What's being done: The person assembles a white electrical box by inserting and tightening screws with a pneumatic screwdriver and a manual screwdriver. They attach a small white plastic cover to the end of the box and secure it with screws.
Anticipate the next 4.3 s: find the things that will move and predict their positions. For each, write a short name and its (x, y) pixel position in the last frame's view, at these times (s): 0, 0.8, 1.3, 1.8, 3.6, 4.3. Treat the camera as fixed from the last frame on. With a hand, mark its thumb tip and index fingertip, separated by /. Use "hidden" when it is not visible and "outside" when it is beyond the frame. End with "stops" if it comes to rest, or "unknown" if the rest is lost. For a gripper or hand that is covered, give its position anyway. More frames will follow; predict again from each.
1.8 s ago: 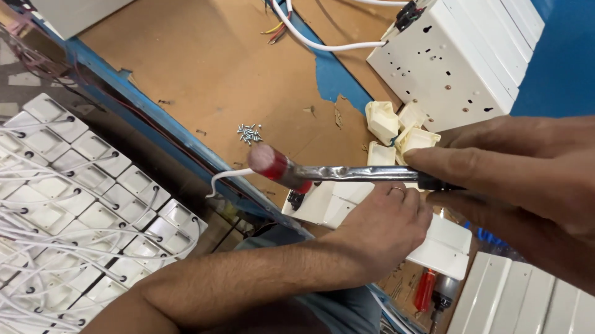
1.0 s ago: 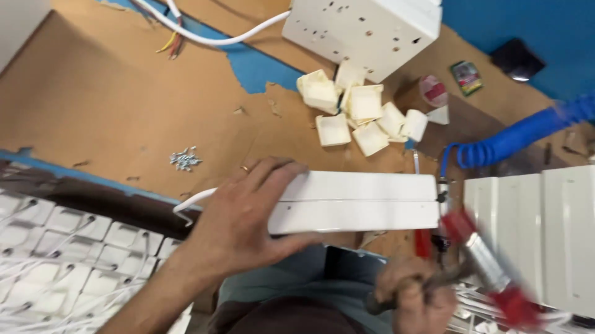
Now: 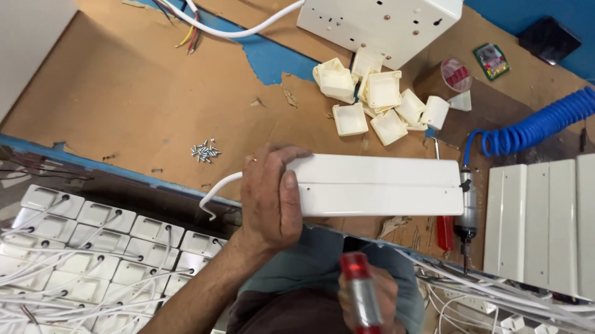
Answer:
white electrical box with cable: (358, 186) (375, 192) (372, 194) (367, 199) (362, 185) (362, 185)
red-tipped mallet: (363, 299) (443, 269) (467, 273) (500, 229) (486, 197) (486, 197)
pneumatic screwdriver with blue hose: (468, 209) (468, 209) (468, 209) (468, 209) (496, 208) (492, 223)
left hand: (293, 177)/(302, 153) (405, 222)/(393, 156) (427, 230)/(410, 163) (419, 227)/(409, 166) (170, 149)/(162, 146) (141, 138)/(140, 140)
right hand: (330, 266)/(340, 280) (386, 276)/(386, 278) (408, 267)/(400, 275) (460, 239)/(459, 248) (480, 210)/(483, 204) (486, 208)/(477, 196)

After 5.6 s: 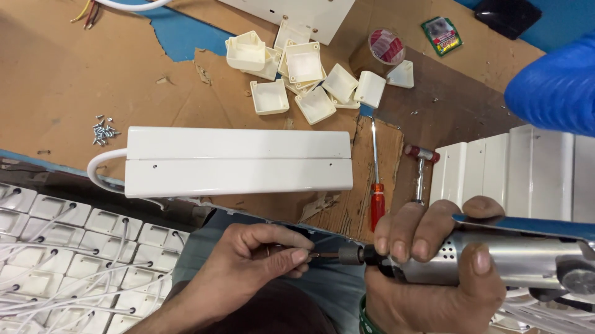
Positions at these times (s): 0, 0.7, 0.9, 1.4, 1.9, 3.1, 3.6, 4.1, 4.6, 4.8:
pneumatic screwdriver with blue hose: (483, 258) (476, 253) (477, 256) (485, 250) (472, 107) (439, 113) (434, 120) (437, 188) (432, 172) (419, 162)
small metal screw: (308, 255) (320, 245) (319, 243) (320, 239) (331, 157) hidden hidden hidden hidden hidden
left hand: (298, 256)/(309, 249) (308, 250)/(317, 242) (308, 250)/(313, 242) (314, 250)/(316, 235) (335, 178)/(324, 163) (327, 170)/(320, 162) (329, 168)/(318, 165) (322, 166)/(316, 166) (324, 165)/(315, 164) (324, 165)/(314, 160)
right hand: (479, 257)/(461, 217) (480, 249)/(471, 210) (477, 246)/(468, 209) (494, 249)/(487, 202) (392, 100)/(405, 71) (344, 114)/(370, 92) (349, 112)/(372, 94) (347, 146)/(384, 123) (347, 139)/(382, 118) (343, 135)/(375, 111)

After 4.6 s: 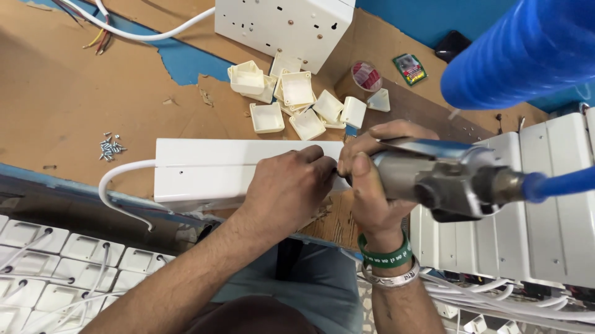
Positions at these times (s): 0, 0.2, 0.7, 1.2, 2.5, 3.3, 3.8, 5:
pneumatic screwdriver with blue hose: (428, 176) (416, 168) (478, 161) (456, 180) (404, 207) stops
red-handled screwdriver: (370, 205) (370, 205) (370, 205) (370, 205) (362, 198) (429, 245) (426, 236) (433, 229)
left hand: (328, 178)/(319, 177) (328, 177)/(319, 174) (326, 188)/(323, 163) (329, 186)/(321, 173) (334, 179)/(327, 174) (317, 179)/(325, 165) (313, 181)/(325, 168) (325, 183)/(331, 160)
right hand: (359, 152)/(386, 136) (355, 150)/(379, 131) (425, 148)/(451, 122) (396, 155)/(418, 136) (363, 206)/(380, 192) outside/(551, 322) (566, 321)/(542, 326) (586, 330)/(564, 306)

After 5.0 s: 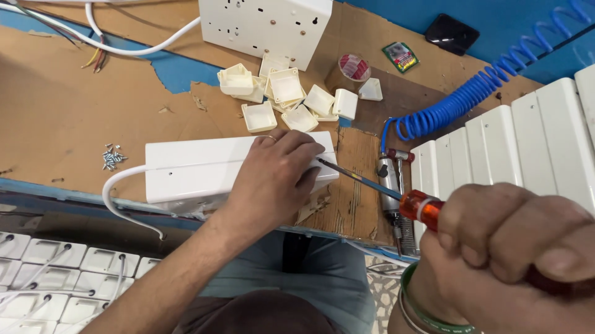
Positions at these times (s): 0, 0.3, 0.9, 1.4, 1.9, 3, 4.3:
red-handled screwdriver: (420, 207) (408, 205) (426, 172) (433, 171) (416, 185) (443, 211) (395, 196)
right hand: (566, 285)/(544, 264) (476, 277)/(515, 259) (546, 185)/(446, 160) (568, 183)/(437, 193) (529, 242)/(434, 170) (546, 271)/(549, 270) (473, 265)/(478, 257)

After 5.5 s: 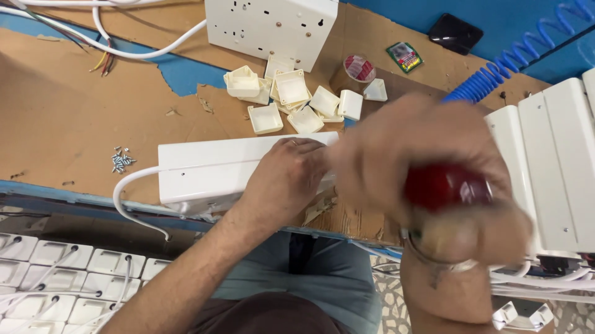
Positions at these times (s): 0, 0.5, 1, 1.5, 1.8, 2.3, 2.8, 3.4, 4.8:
white electrical box with cable: (251, 173) (251, 173) (251, 173) (251, 173) (251, 173) (251, 173) (261, 177) (255, 176) (225, 186)
red-tipped mallet: (407, 179) (407, 179) (407, 179) (407, 179) (407, 179) (396, 186) (406, 190) (358, 247) (140, 159)
red-handled screwdriver: (428, 184) (430, 192) (442, 201) (453, 207) (391, 198) (347, 198) stops
left hand: (328, 174)/(332, 164) (336, 170)/(325, 164) (327, 165)/(328, 162) (321, 162)/(324, 150) (336, 238)/(331, 228) (323, 271)/(323, 256) (241, 191)/(210, 145) (192, 152)/(191, 154) (263, 210)/(226, 153)
right hand: (450, 242)/(414, 210) (565, 239)/(445, 150) (463, 229)/(424, 169) (517, 213)/(493, 190) (387, 207)/(401, 195) (399, 200)/(404, 204) (404, 200)/(404, 204) (347, 255)/(339, 251) (155, 144)/(135, 147)

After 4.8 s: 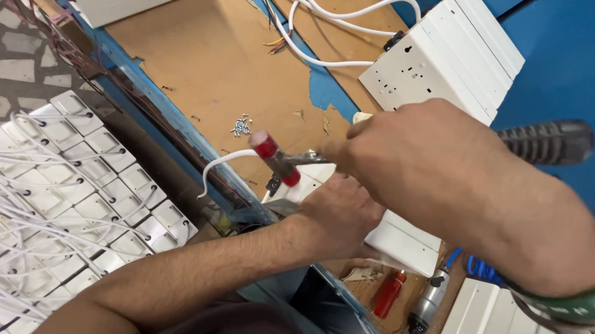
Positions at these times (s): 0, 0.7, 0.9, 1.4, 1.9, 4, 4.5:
white electrical box with cable: (358, 218) (364, 214) (368, 219) (371, 222) (369, 222) (368, 216) (368, 216)
red-tipped mallet: (321, 158) (421, 262) outside (376, 318) (421, 322) (450, 301) hidden
pneumatic screwdriver with blue hose: (430, 299) (430, 299) (430, 299) (430, 299) (430, 299) hidden outside
left hand: (375, 258)/(373, 192) (386, 266)/(372, 198) (383, 266)/(379, 194) (379, 257)/(385, 202) (383, 261)/(382, 204) (234, 133)/(232, 128) (235, 139)/(225, 135)
right hand: (377, 172)/(345, 157) (386, 291)/(393, 303) (360, 312)/(356, 315) (355, 301)/(346, 305) (390, 321)/(367, 321) unknown

